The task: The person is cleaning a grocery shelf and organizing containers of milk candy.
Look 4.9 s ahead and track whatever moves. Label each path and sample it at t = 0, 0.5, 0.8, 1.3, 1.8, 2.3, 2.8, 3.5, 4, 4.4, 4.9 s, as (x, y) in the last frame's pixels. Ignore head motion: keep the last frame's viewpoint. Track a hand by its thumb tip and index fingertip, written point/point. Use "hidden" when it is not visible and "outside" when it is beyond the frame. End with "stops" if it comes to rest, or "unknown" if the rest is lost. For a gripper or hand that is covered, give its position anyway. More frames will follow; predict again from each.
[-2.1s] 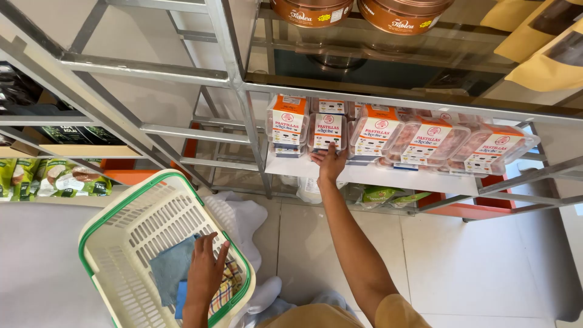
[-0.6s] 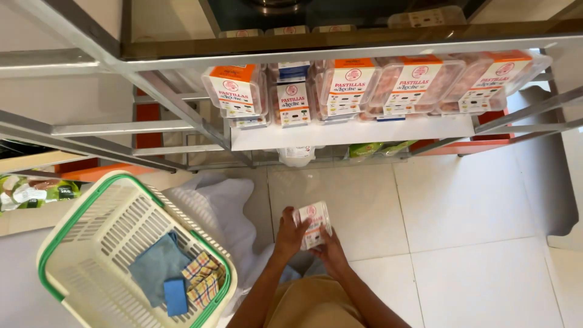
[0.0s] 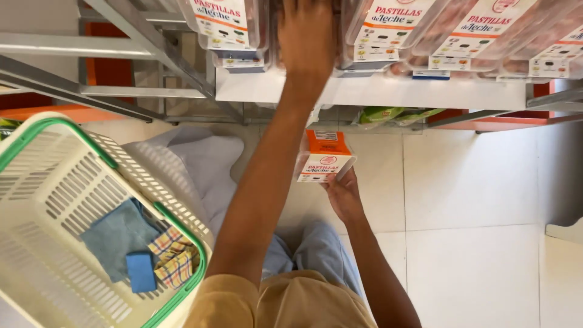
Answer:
orange-labeled pastillas container: (324, 158) (318, 181) (320, 176) (323, 171) (353, 130) (331, 58) (302, 8) (302, 5) (298, 3) (277, 9) (277, 9)
small clear pastillas container: hidden hidden hidden outside (294, 11) (294, 32) (295, 53) stops
left hand: (316, 38)/(315, 10) outside outside (296, 9)/outside (291, 50)/(297, 20) (309, 86)/outside (294, 26)/outside (294, 19)/outside (291, 18)/outside (226, 16)/outside (236, 9)/outside
right hand: (328, 179)/(332, 159) (328, 193)/(330, 174) (329, 193)/(331, 174) (332, 189)/(335, 169) (358, 157)/(368, 133) (340, 99)/(366, 63) (313, 81)/(315, 79) (300, 63)/(291, 70) (297, 63)/(288, 69) (289, 66)/(288, 73) (290, 66)/(289, 73)

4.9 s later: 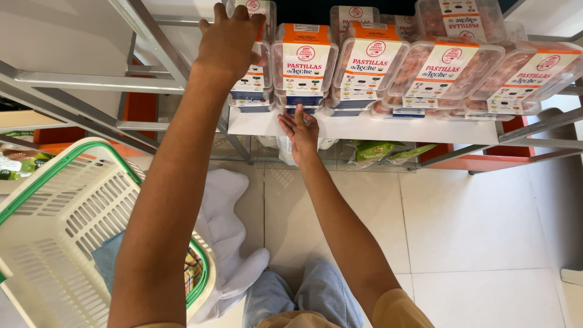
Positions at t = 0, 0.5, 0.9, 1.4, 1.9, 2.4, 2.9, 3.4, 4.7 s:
orange-labeled pastillas container: (370, 58) (370, 58) (370, 58) (370, 58) (370, 58) (370, 58) (370, 58) (363, 67) (116, 281)
yellow plaid cloth: (193, 272) (193, 272) (193, 272) (193, 272) (185, 261) (212, 254) (207, 263) stops
left hand: (260, 63)/(256, 21) (261, 68)/(257, 21) (196, 144)/(191, 137) (167, 276)/(146, 259) (200, 272)/(181, 252) (218, 267)/(202, 251) (348, 118)/(361, 63) (362, 63)/(383, 26) (128, 282)/(97, 287)
right hand: (299, 106)/(297, 113) (302, 106)/(299, 113) (297, 151)/(295, 153) (194, 238)/(191, 233) (202, 237)/(195, 243) (231, 232)/(228, 239) (338, 150)/(334, 147) (366, 155)/(359, 152) (131, 281)/(118, 242)

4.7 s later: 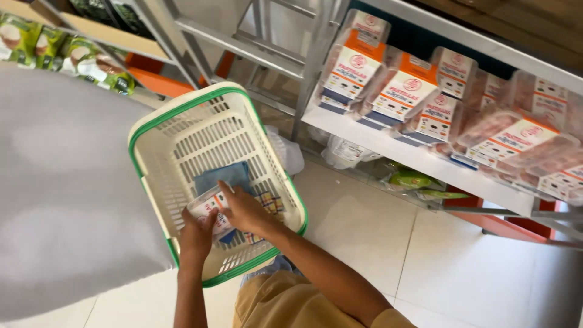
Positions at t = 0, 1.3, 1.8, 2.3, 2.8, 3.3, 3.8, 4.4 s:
orange-labeled pastillas container: (211, 208) (226, 217) stops
stack of blue-labeled pastillas containers: (431, 120) (431, 120) (431, 120) (445, 118) (433, 152) (410, 200) (220, 129) (189, 140)
left hand: (218, 212)/(192, 206) (437, 138)/(464, 120) (438, 165)/(448, 148) (408, 158)/(405, 132) (401, 174)/(398, 165) (393, 199)/(379, 166) (213, 142)/(199, 128) (180, 146)/(159, 141)
right hand: (224, 211)/(223, 179) (430, 150)/(446, 142) (442, 146)/(450, 142) (449, 148)/(443, 142) (439, 181)/(436, 177) (431, 224)/(420, 214) (263, 140)/(256, 126) (225, 141)/(228, 134)

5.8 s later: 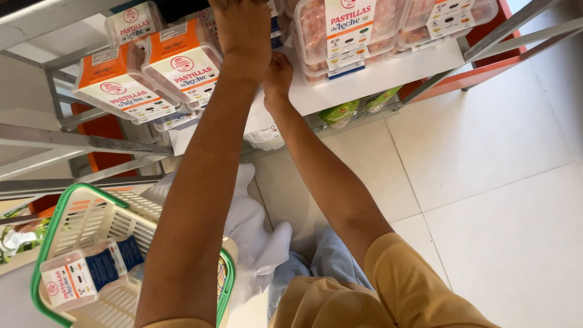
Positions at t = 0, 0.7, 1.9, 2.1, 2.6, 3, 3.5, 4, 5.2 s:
stack of small pastillas containers: (269, 18) (258, 5) (256, 3) (256, 7) (262, 30) (273, 66) (295, 108) (176, 230) (126, 240)
left hand: (249, 20)/(249, 2) (241, 26)/(241, 20) (252, 37)/(252, 29) (257, 45)/(257, 35) (274, 76)/(264, 71) (281, 112)/(274, 112) (290, 145)/(288, 78) (184, 291)/(90, 239) (164, 309)/(120, 294)
right hand: (266, 54)/(265, 51) (251, 44)/(246, 45) (255, 40)/(288, 26) (256, 46)/(290, 33) (262, 76)/(300, 61) (276, 107)/(299, 94) (296, 139)/(318, 123) (221, 241)/(225, 200) (191, 283)/(185, 264)

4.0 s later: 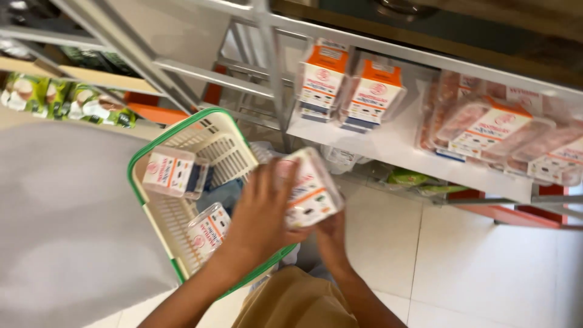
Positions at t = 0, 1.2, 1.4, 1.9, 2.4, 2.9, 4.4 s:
orange-labeled pastillas container: (210, 231) (222, 227) (220, 229) (230, 243) (225, 245) (220, 247) (220, 247)
stack of small pastillas containers: (307, 190) (224, 179) stops
blue cleaning cloth: (221, 196) (221, 196) (221, 196) (211, 207) (244, 220) (357, 212) (425, 204)
left hand: (312, 233)/(298, 161) (222, 242)/(199, 209) (223, 244)/(196, 216) (231, 258)/(211, 226) (232, 252)/(228, 225) (336, 204)/(339, 191) (395, 200)/(402, 180)
right hand: (315, 218)/(334, 190) (251, 236)/(253, 218) (247, 220)/(250, 207) (232, 215)/(238, 210) (280, 205)/(291, 198) (370, 227)/(367, 203) (425, 218)/(425, 210)

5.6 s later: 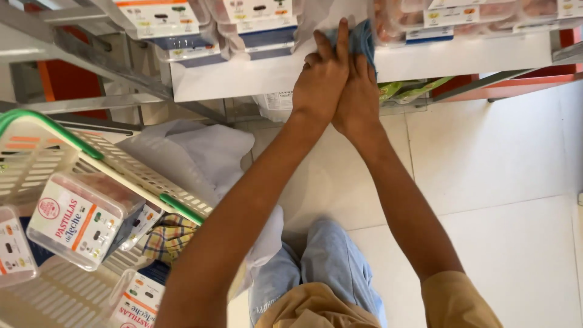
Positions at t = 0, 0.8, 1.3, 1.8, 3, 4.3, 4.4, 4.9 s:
orange-labeled pastillas container: (138, 304) (138, 304) (138, 304) (138, 304) (138, 304) (138, 304) (138, 304) (119, 313)
blue cleaning cloth: (355, 46) (341, 29) (339, 45) outside outside (278, 180) (224, 216) (186, 265)
left hand: (327, 67)/(339, 26) outside/(204, 299) unknown
right hand: (320, 89)/(326, 60) (307, 27)/outside (311, 56)/(309, 29) (311, 3)/outside (315, 12)/outside (305, 180)/(288, 161) (255, 207)/(226, 193) (161, 239)/(168, 235)

